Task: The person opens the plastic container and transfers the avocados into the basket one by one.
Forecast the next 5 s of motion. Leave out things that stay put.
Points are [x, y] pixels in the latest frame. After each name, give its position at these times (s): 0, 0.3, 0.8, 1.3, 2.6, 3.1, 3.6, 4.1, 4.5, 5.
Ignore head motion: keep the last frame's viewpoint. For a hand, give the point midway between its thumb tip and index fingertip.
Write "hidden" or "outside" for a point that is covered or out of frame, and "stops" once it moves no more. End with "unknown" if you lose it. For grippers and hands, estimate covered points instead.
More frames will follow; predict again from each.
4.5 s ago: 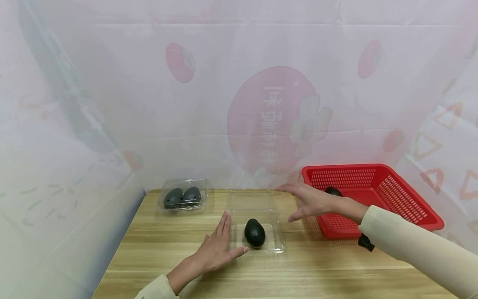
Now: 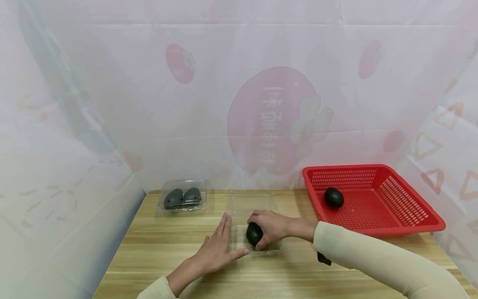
dark green avocado: [255, 235] [256, 235] [256, 236] [258, 238] [259, 231] [259, 228] [261, 225] [266, 222] [269, 221] [274, 218]
right hand: [246, 235] [247, 236] [248, 237] [250, 240] [247, 234] [247, 230] [248, 227] [252, 224] [255, 223] [260, 220]

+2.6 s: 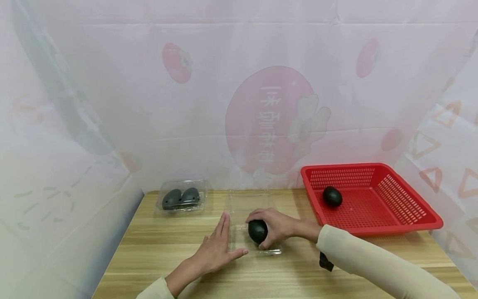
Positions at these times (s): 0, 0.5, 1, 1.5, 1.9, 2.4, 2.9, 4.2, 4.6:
dark green avocado: [258, 231] [258, 228] [260, 225] [264, 222] [267, 220] [273, 218] [280, 213] [297, 200] [301, 196]
right hand: [246, 234] [245, 230] [247, 227] [251, 224] [254, 223] [259, 219] [266, 214] [283, 201] [287, 197]

